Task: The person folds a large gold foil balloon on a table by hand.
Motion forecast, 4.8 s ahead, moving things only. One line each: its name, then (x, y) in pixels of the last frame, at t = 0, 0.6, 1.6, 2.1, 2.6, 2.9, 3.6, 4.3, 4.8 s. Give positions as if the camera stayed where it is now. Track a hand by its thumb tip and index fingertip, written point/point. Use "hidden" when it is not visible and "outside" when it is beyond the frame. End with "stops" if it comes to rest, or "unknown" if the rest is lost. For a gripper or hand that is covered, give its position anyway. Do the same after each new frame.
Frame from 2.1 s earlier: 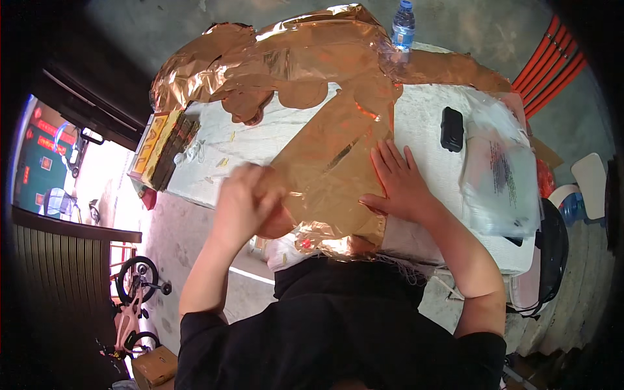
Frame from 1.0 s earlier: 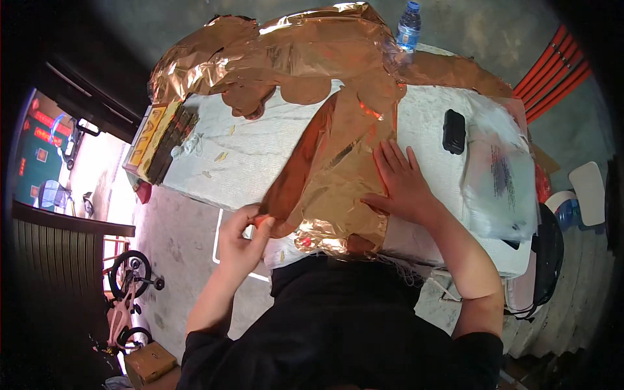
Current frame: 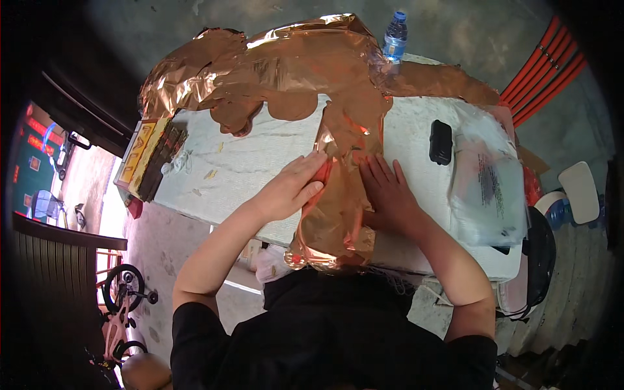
gold foil balloon: (343, 187) (343, 187) (332, 193) (327, 193) stops
left hand: (320, 185)/(322, 156) (326, 201)/(338, 167) (275, 241)/(267, 238) (309, 256)/(297, 259) (283, 234)/(277, 239) (300, 236)/(293, 222) (335, 251)/(335, 238) (328, 257)/(327, 211) (327, 252)/(334, 214)

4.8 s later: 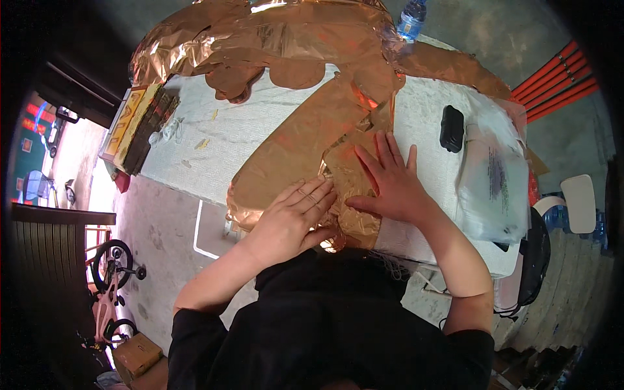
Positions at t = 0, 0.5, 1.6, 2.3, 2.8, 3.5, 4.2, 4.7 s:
gold foil balloon: (331, 166) (329, 164) (325, 161) (323, 161) (357, 167) (353, 166) (352, 167) (346, 171)
left hand: (326, 234)/(337, 194) (327, 230)/(337, 197) (322, 242)/(334, 214) (243, 222)/(242, 214) (352, 246)/(354, 240) (332, 157)/(336, 124) (327, 184)/(340, 125) (323, 190)/(341, 125)

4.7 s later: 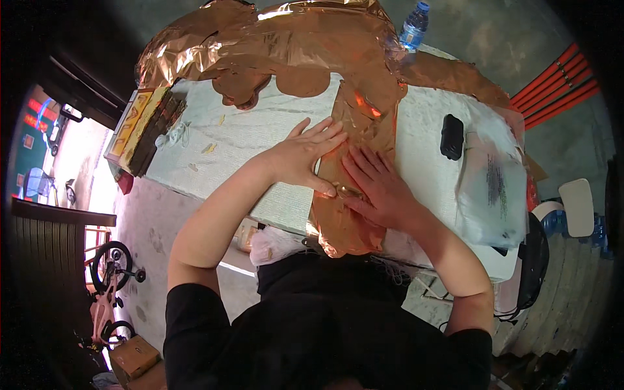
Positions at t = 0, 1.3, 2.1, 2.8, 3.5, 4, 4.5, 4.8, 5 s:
gold foil balloon: (349, 177) (356, 161) (352, 169) (352, 171) (351, 180) (349, 188) (351, 188) (349, 185) (350, 182)
left hand: (326, 196)/(345, 132) (344, 146)/(352, 110) (342, 150)/(344, 112) (345, 157)/(351, 114) (325, 190)/(339, 151) (308, 232)/(333, 210) (317, 201)/(333, 192) (320, 197)/(332, 189) (317, 194)/(333, 186)

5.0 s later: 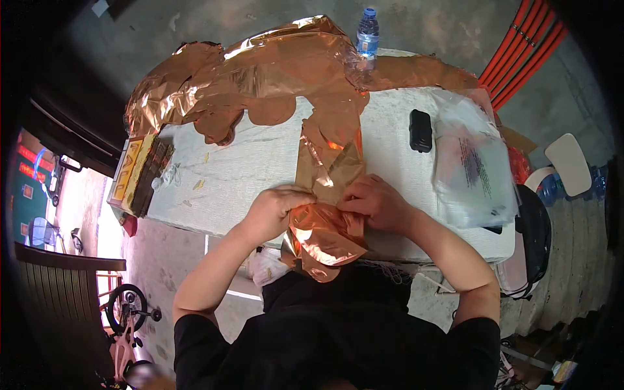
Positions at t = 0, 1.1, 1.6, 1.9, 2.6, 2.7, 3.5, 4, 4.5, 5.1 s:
gold foil balloon: (329, 195) (329, 158) (332, 157) (331, 156) stops
left hand: (300, 211)/(313, 201) (309, 176)/(302, 158) (324, 218)/(330, 184) (324, 218)/(330, 184) (292, 176)/(306, 161) (296, 175)/(311, 161) (301, 155)/(290, 137) (302, 149)/(294, 146) (308, 141)/(300, 140) (305, 145)/(301, 148)
right hand: (356, 213)/(341, 203) (352, 166)/(352, 175) (357, 164)/(362, 159) (341, 191)/(341, 161) unknown

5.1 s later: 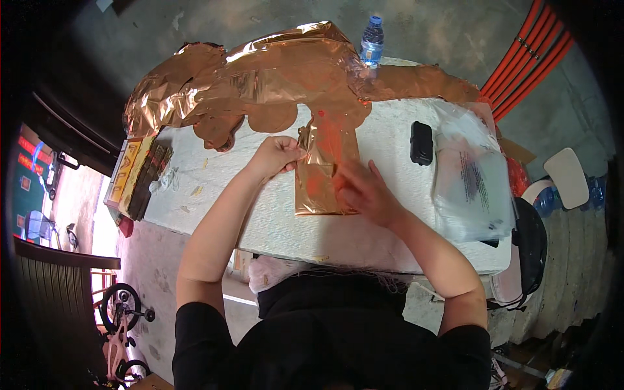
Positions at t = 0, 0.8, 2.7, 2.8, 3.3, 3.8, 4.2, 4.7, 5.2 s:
gold foil balloon: (327, 166) (331, 200) (328, 201) stops
left hand: (305, 153)/(301, 156) (300, 187)/(293, 189) (297, 194)/(300, 172) (297, 193)/(299, 172) (283, 227)/(290, 213) (290, 232)/(302, 217) (300, 226)/(296, 196) (299, 218)/(292, 186) (298, 215)/(291, 189)
right hand: (341, 194)/(345, 161) (349, 180)/(343, 174) (356, 181)/(356, 155) (360, 178)/(363, 151) (332, 233)/(334, 187) unknown

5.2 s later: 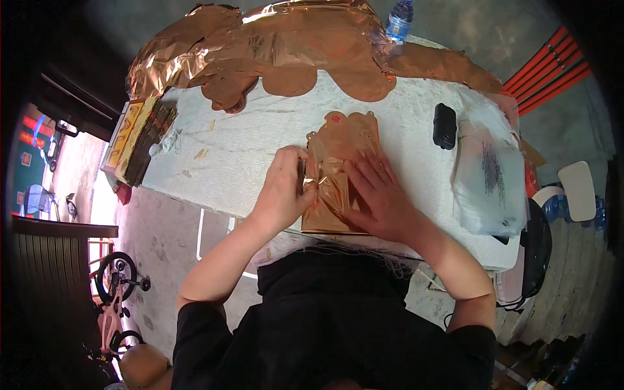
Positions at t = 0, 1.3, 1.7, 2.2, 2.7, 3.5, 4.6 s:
left hand: (309, 186)/(305, 157) (295, 254)/(306, 214) (293, 192)/(306, 172) (290, 186)/(308, 171) (305, 174)/(311, 148) (294, 156)/(293, 141) (303, 205)/(315, 191)
right hand: (346, 212)/(347, 163) (336, 236)/(340, 180) unknown

